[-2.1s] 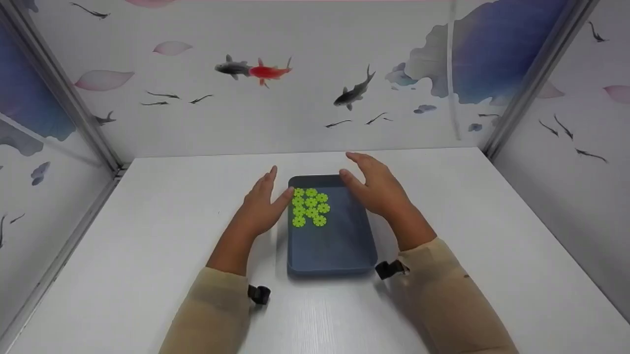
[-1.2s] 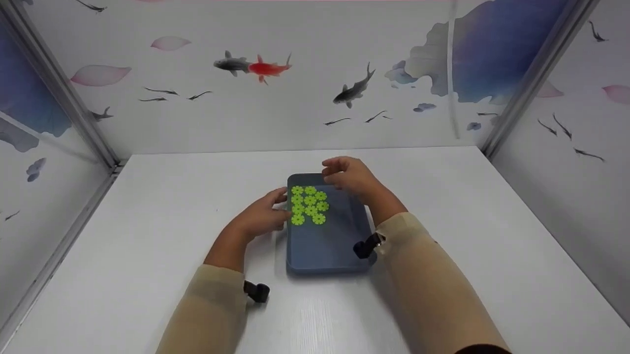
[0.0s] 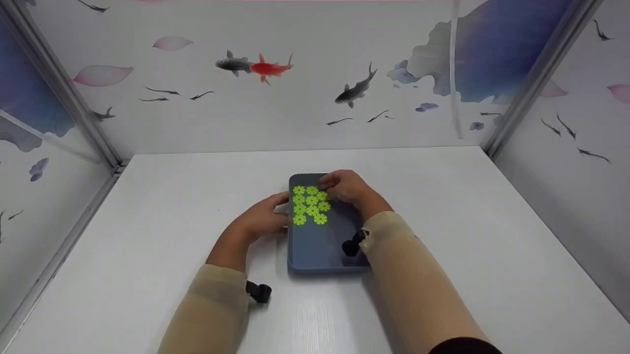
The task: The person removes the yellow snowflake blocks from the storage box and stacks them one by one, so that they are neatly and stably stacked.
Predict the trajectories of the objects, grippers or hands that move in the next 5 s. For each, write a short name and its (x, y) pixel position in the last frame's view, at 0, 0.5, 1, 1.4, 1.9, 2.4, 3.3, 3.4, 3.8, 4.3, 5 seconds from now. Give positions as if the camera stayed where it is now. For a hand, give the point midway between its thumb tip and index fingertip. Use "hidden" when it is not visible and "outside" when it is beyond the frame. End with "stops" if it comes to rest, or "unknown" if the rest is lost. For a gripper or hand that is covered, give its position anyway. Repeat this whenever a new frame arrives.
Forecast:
yellow snowflake block: (322, 196) (323, 196) (323, 193) (324, 193) (324, 190) (321, 177) (368, 175) (373, 175) (380, 180) (382, 189) (384, 195)
right hand: (328, 191) (329, 192) (328, 192) (329, 192) (328, 186) (329, 173) (376, 172) (379, 174) (387, 178) (391, 186) (394, 191)

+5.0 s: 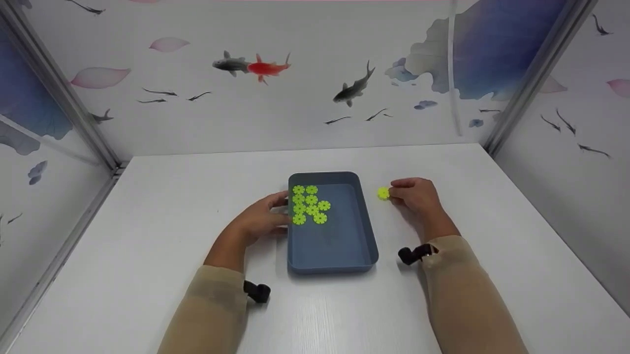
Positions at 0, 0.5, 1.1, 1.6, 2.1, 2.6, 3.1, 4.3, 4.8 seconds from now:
right hand: (394, 189) (394, 190) (390, 182) (371, 172) (350, 173) (328, 182) (326, 195) (328, 203) (328, 197)

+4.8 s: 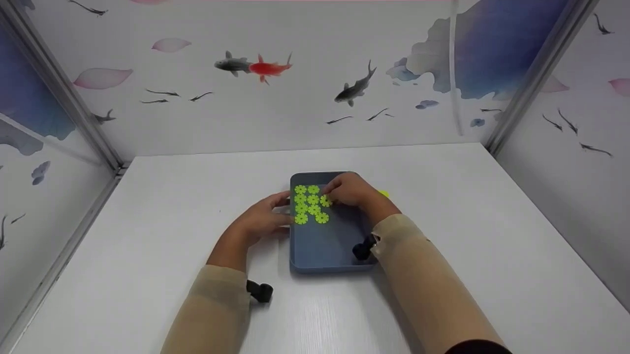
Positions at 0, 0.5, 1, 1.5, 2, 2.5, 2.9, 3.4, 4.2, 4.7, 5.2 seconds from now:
yellow snowflake block: (326, 201) (321, 193) (337, 181) (371, 176) (381, 182) (384, 191) stops
right hand: (329, 197) (329, 189) (344, 178) (378, 174) (390, 179) (394, 187) (394, 190) (397, 192) (380, 176) (360, 173) (327, 169)

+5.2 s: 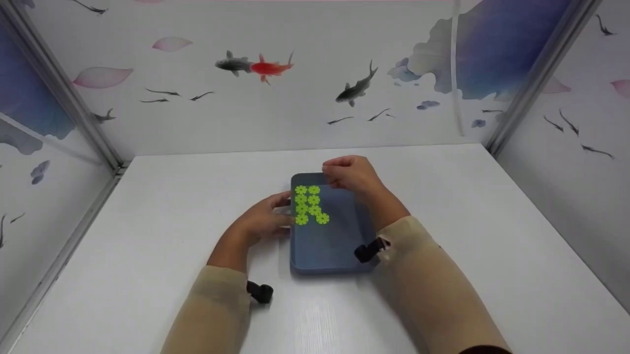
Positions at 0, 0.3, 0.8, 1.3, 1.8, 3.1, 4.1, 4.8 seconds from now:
yellow snowflake block: (314, 190) (314, 190) (314, 190) (314, 190) (315, 190) (322, 187) (327, 155) (371, 162)
right hand: (328, 170) (318, 170) (317, 179) (320, 186) (322, 189) (328, 185) (337, 154) (381, 161)

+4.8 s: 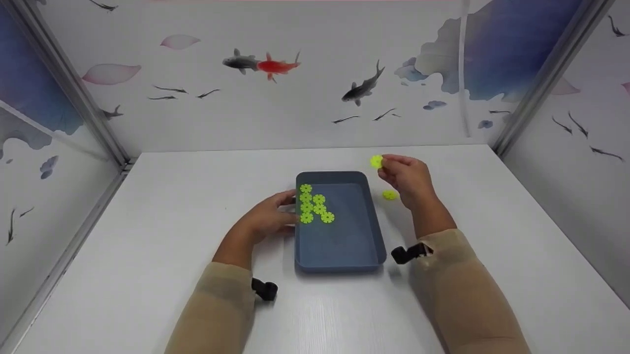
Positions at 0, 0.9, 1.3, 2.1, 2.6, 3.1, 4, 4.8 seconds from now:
yellow snowflake block: (377, 161) (394, 186) (392, 191) stops
right hand: (387, 161) (403, 185) (402, 188) (402, 192) (402, 188) (385, 178) (345, 174) (323, 179)

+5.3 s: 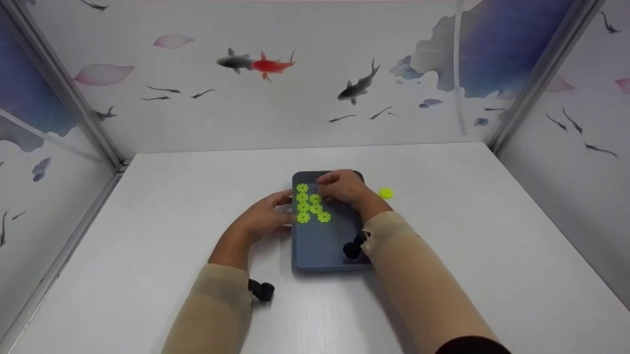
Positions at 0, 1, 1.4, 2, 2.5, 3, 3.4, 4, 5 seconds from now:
yellow snowflake block: (315, 199) (315, 200) (318, 199) (319, 195) (317, 191) (316, 176) (335, 161) (366, 167) (388, 184)
right hand: (322, 189) (321, 197) (322, 196) (322, 195) (325, 187) (326, 174) (343, 159) (374, 166) (397, 183)

